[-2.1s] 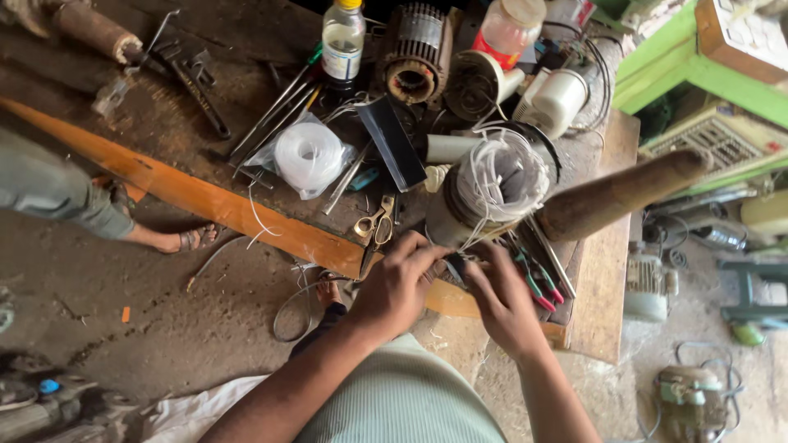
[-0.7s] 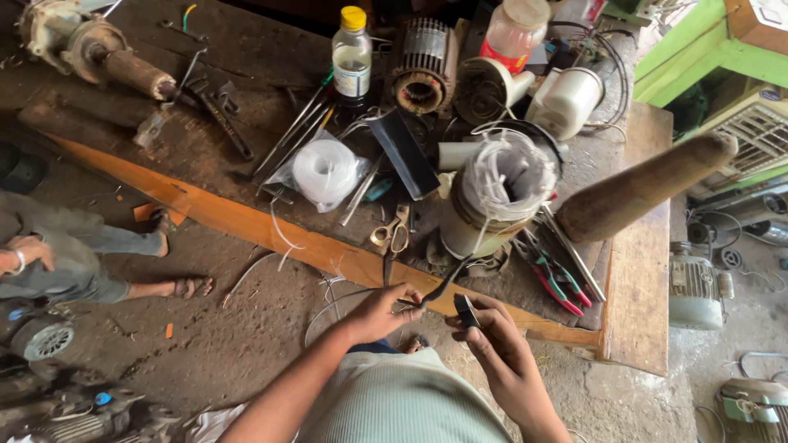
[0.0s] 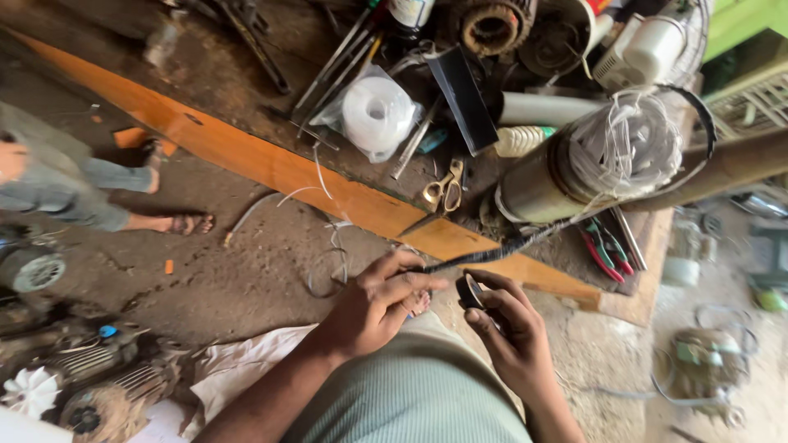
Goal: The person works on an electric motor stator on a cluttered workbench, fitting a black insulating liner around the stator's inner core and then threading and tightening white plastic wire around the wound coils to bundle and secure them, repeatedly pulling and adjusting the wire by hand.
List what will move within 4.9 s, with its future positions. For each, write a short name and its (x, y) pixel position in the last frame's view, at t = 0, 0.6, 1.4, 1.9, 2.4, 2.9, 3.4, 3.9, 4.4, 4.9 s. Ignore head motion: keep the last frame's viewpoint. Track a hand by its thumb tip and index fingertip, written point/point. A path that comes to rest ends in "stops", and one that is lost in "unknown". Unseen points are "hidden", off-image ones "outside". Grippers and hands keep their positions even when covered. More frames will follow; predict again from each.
black electrical tape roll: (469, 293) (447, 328) (455, 344) (442, 266) (464, 314) (449, 282) (463, 280) (468, 323) (454, 285) (472, 311)
black taped power cable: (474, 257) (472, 266) (482, 284) (501, 253) (468, 275) (499, 289) (505, 276) (485, 286) (499, 293) (515, 294)
left hand: (414, 299)/(436, 289) (430, 308)/(427, 293) (426, 305)/(430, 291) (423, 294)/(408, 278) (421, 299)/(424, 269) (457, 287)/(438, 307) (448, 301)/(438, 292) (435, 300)/(426, 299) (456, 289)/(436, 309) (454, 328)/(459, 305)
right hand: (470, 314)/(475, 308) (445, 354)/(456, 345) (447, 366)/(442, 342) (451, 293)/(480, 252) (500, 330)/(520, 284) (471, 333)/(479, 325) (491, 327)/(509, 314) (492, 326)/(510, 315) (461, 328)/(476, 316) (489, 326)/(500, 306)

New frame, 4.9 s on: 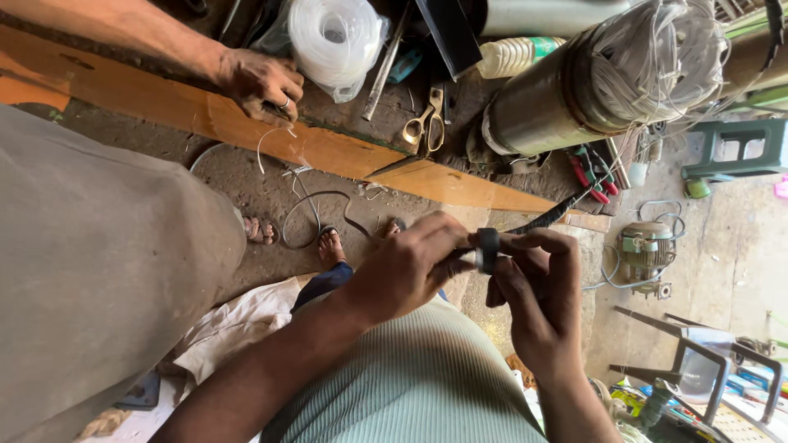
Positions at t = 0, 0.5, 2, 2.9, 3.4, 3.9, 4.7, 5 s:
black electrical tape roll: (486, 250) (462, 219) (477, 193) (491, 199) (500, 202) (504, 237) (517, 235) (521, 181)
black taped power cable: (532, 224) (510, 227) (521, 208) (515, 209) (468, 215) (520, 209) (528, 206) (490, 199)
left hand: (466, 268)/(469, 243) (473, 224)/(448, 265) (490, 219)/(456, 222) (494, 196)/(481, 226) (499, 237)/(480, 212) (498, 220)/(477, 212) (512, 218)/(483, 205) (523, 214)/(496, 197)
right hand: (507, 263)/(518, 241) (482, 262)/(496, 246) (517, 260)/(539, 246) (500, 244)/(516, 227) (533, 227)/(543, 195) (529, 239)/(543, 228) (547, 230)/(562, 223) (574, 208)/(585, 188)

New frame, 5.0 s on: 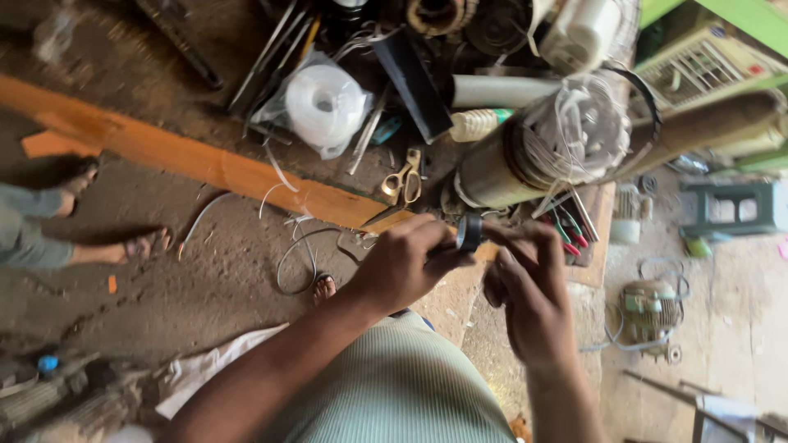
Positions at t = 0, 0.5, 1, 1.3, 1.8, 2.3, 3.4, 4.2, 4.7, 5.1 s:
black electrical tape roll: (469, 233) (483, 275) (457, 226) (492, 268) (460, 226) (485, 224) hidden (487, 214) (498, 205) (516, 248)
black taped power cable: (443, 247) (480, 249) (483, 241) (488, 249) (490, 240) (506, 234) (508, 226) (508, 222) (513, 222) (526, 229)
left hand: (470, 261)/(449, 246) (467, 262)/(458, 242) (477, 237)/(453, 257) (473, 261)/(472, 240) (484, 236)/(461, 248) (488, 249)/(460, 253) (498, 227)/(479, 243) (497, 221)/(477, 233) (501, 227)/(478, 248) (526, 244)/(502, 224)
right hand: (514, 257)/(523, 239) (503, 269)/(515, 262) (476, 265)/(486, 252) (520, 256)/(533, 247) (483, 264)/(492, 246) (522, 239)/(529, 218) (505, 258)/(514, 238) (495, 252)/(505, 233) (542, 233)/(553, 211) (545, 235)/(553, 217)

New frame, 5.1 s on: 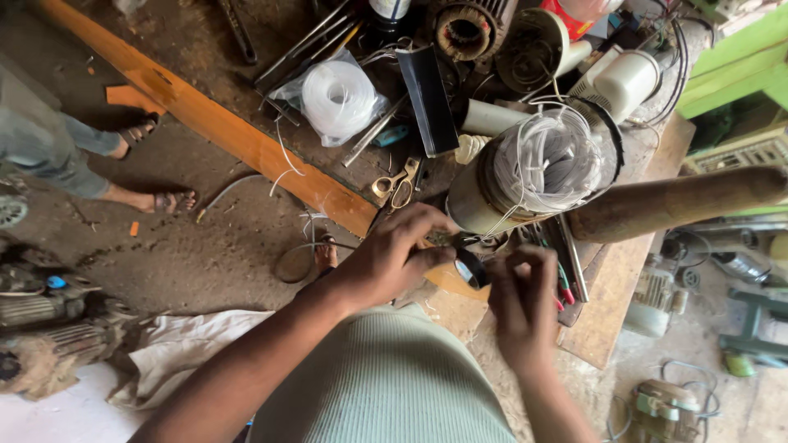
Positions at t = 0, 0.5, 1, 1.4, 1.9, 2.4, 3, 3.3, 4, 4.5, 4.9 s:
black electrical tape roll: (470, 268) (473, 241) (476, 214) (499, 261) (477, 231) (457, 204) (483, 262) (479, 381) hidden hidden hidden
black taped power cable: (468, 240) (476, 246) (489, 240) (471, 242) (484, 252) (480, 238) (471, 250) (449, 251) (410, 255) (376, 236) (448, 215)
left hand: (461, 252)/(449, 232) (472, 226)/(440, 249) (478, 228)/(461, 238) (476, 256)/(468, 239) (481, 228)/(459, 251) (451, 239)/(459, 206) (481, 237)/(480, 235) (477, 224)/(466, 237) (366, 259)/(371, 259) (343, 242)/(366, 214) (427, 198)/(455, 165)
right hand: (502, 263)/(514, 246) (476, 270)/(490, 253) (498, 259)/(507, 244) (537, 244)/(545, 242) (490, 266)/(508, 250) (512, 247)/(522, 226) (479, 261)/(483, 246) (491, 406)/(468, 394) (533, 260)/(538, 245) (399, 263)/(412, 215) (398, 263)/(390, 239)

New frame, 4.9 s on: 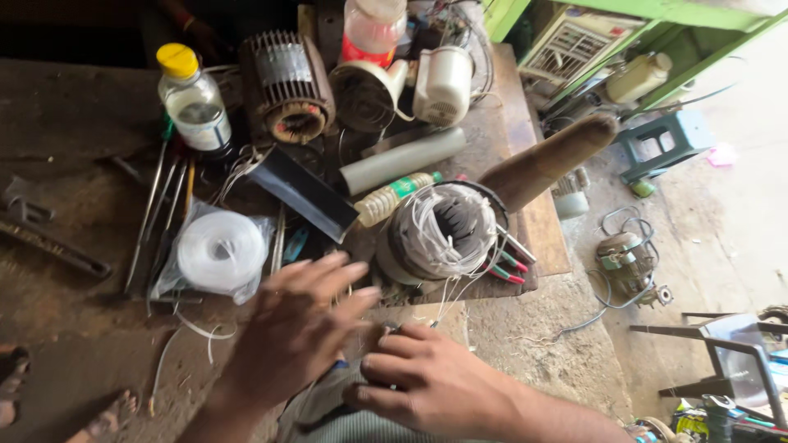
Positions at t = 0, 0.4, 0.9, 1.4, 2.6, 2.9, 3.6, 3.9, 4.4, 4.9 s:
black taped power cable: (392, 330) (420, 260) (450, 187) (429, 162) (419, 167) (414, 196) (393, 191) (397, 192) (413, 191) (409, 176)
steel stator with white windings: (437, 234) (442, 227) (432, 225) (437, 223) (440, 222) (440, 222) (440, 222) (439, 228) (459, 231) (438, 223)
left hand: (364, 327)/(369, 293) (475, 267)/(458, 260) (450, 271)/(466, 259) (449, 276)/(461, 260) (407, 177)/(400, 179) (416, 228)/(403, 203) (401, 205)/(372, 174) (390, 211)/(376, 211) (412, 209)/(387, 210) (438, 250)/(423, 251)
right hand: (380, 411)/(359, 397) (445, 404)/(415, 383) (505, 184)/(501, 147) (488, 161)/(476, 116) (438, 167)/(419, 163) (430, 185)/(415, 187) (417, 187)/(408, 180) (414, 184)/(403, 180) (456, 208)/(438, 192) (465, 253)/(452, 233)

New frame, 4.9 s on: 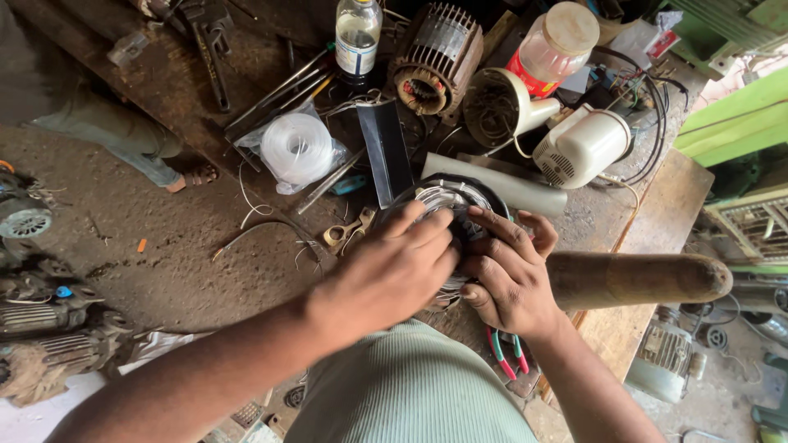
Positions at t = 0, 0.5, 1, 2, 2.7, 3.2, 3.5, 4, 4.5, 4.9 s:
black taped power cable: (464, 182) (481, 196) (465, 201) (489, 189) (485, 195) (490, 196) (491, 194) (489, 202) (493, 192) (494, 191)
steel stator with white windings: (451, 234) (457, 235) (456, 249) (469, 223) (465, 234) (463, 230) (467, 228) (462, 240) (465, 223) (464, 222)
left hand: (442, 266)/(430, 257) (441, 276)/(428, 271) (452, 300)/(429, 289) (447, 272)/(442, 265) (437, 297)/(442, 277) (436, 276)/(440, 241) (440, 271)/(438, 255) (426, 217)/(422, 210) (430, 204)/(446, 162) (436, 207)/(439, 166)
right hand: (458, 282)/(466, 261) (445, 285)/(465, 269) (447, 308)/(464, 293) (439, 299)/(469, 268) (417, 302)/(461, 283) (434, 290)/(464, 270) (439, 286)/(456, 271) (444, 286)/(456, 284) (448, 285)/(461, 283) (450, 282)/(463, 282)

